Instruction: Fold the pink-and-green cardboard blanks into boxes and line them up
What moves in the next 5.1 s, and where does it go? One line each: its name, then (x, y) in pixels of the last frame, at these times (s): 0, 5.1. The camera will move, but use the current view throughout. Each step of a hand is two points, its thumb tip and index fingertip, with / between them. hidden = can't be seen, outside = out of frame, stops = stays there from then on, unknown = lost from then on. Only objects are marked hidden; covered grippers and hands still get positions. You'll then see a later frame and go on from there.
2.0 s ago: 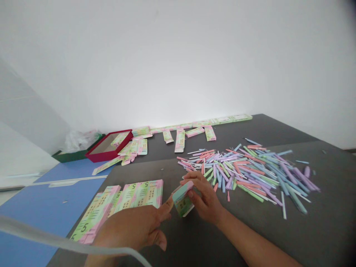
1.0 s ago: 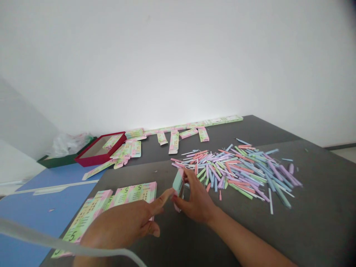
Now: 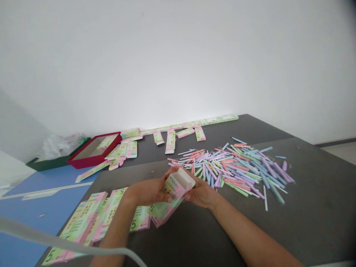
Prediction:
pink-and-green cardboard box: (171, 197) (179, 197)
right hand: (185, 200)/(173, 171) (184, 178)/(184, 177)

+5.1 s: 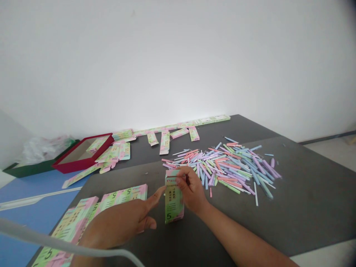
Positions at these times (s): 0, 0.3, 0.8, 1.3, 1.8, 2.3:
pink-and-green cardboard box: (174, 198) (172, 200) (165, 201) (163, 196) (164, 197) (166, 200)
right hand: (178, 179)/(178, 178) (181, 172)/(183, 172) (174, 185)/(177, 178) (168, 197)/(167, 181) (172, 201)/(165, 191) (173, 188)/(170, 186)

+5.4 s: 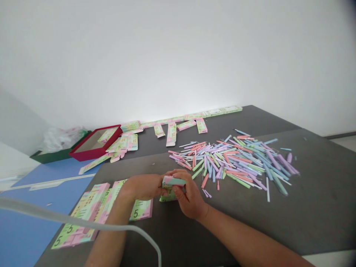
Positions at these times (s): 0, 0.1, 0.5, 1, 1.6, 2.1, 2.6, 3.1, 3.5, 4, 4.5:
pink-and-green cardboard box: (171, 188) (170, 188) (170, 187) (171, 186) (172, 190) (172, 190) (172, 188) (171, 187) (172, 188) (179, 185) (172, 187)
right hand: (176, 188)/(173, 179) (175, 188)/(172, 178) (174, 188)/(169, 177) (175, 188)/(169, 177) (177, 182)/(173, 172) (176, 183)/(172, 176) (174, 187)/(173, 173) (173, 185)/(173, 172) (175, 186)/(167, 174) (182, 167)/(183, 159) (175, 178)/(174, 169)

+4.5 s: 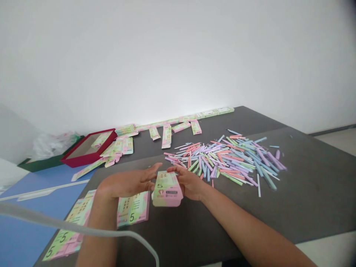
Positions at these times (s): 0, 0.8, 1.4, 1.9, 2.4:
pink-and-green cardboard box: (167, 188) (168, 173) (168, 178) (168, 179) (168, 181)
left hand: (158, 187)/(163, 170) (169, 190)/(166, 193) (169, 196)/(171, 199) (161, 191)/(170, 181) (146, 197)/(150, 168)
right hand: (170, 180)/(169, 171) (170, 177)/(169, 170) (175, 171)/(167, 174) (172, 172)/(170, 176) (170, 175)/(171, 177)

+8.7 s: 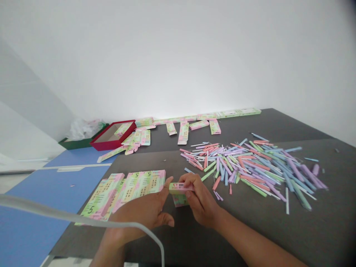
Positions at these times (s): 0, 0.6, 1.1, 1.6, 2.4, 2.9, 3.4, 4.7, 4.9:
left hand: (168, 218)/(171, 179) (167, 219)/(171, 204) unknown
right hand: (188, 192)/(184, 190) (189, 188)/(178, 188) (185, 190)/(177, 188) (185, 191)/(174, 190) (185, 198)/(174, 189) (186, 197)/(175, 190) (186, 196)/(172, 189) (187, 193)/(175, 187) (186, 195)/(180, 189)

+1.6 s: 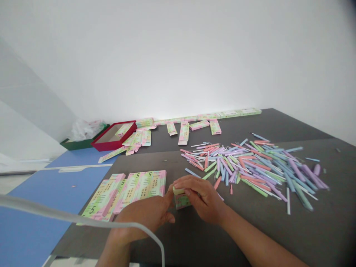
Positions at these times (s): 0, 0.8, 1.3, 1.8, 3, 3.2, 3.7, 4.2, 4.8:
pink-and-green cardboard box: (181, 197) (182, 197) (182, 198) (182, 198) (183, 197) (183, 196) (182, 190) (157, 184) (135, 188)
right hand: (186, 191)/(175, 189) (186, 198)/(175, 189) (186, 197)/(176, 190) (186, 196)/(173, 188) (188, 193)/(176, 187) (186, 194)/(181, 189) (185, 188)/(189, 163) (159, 172)/(162, 167) (138, 194)/(140, 184)

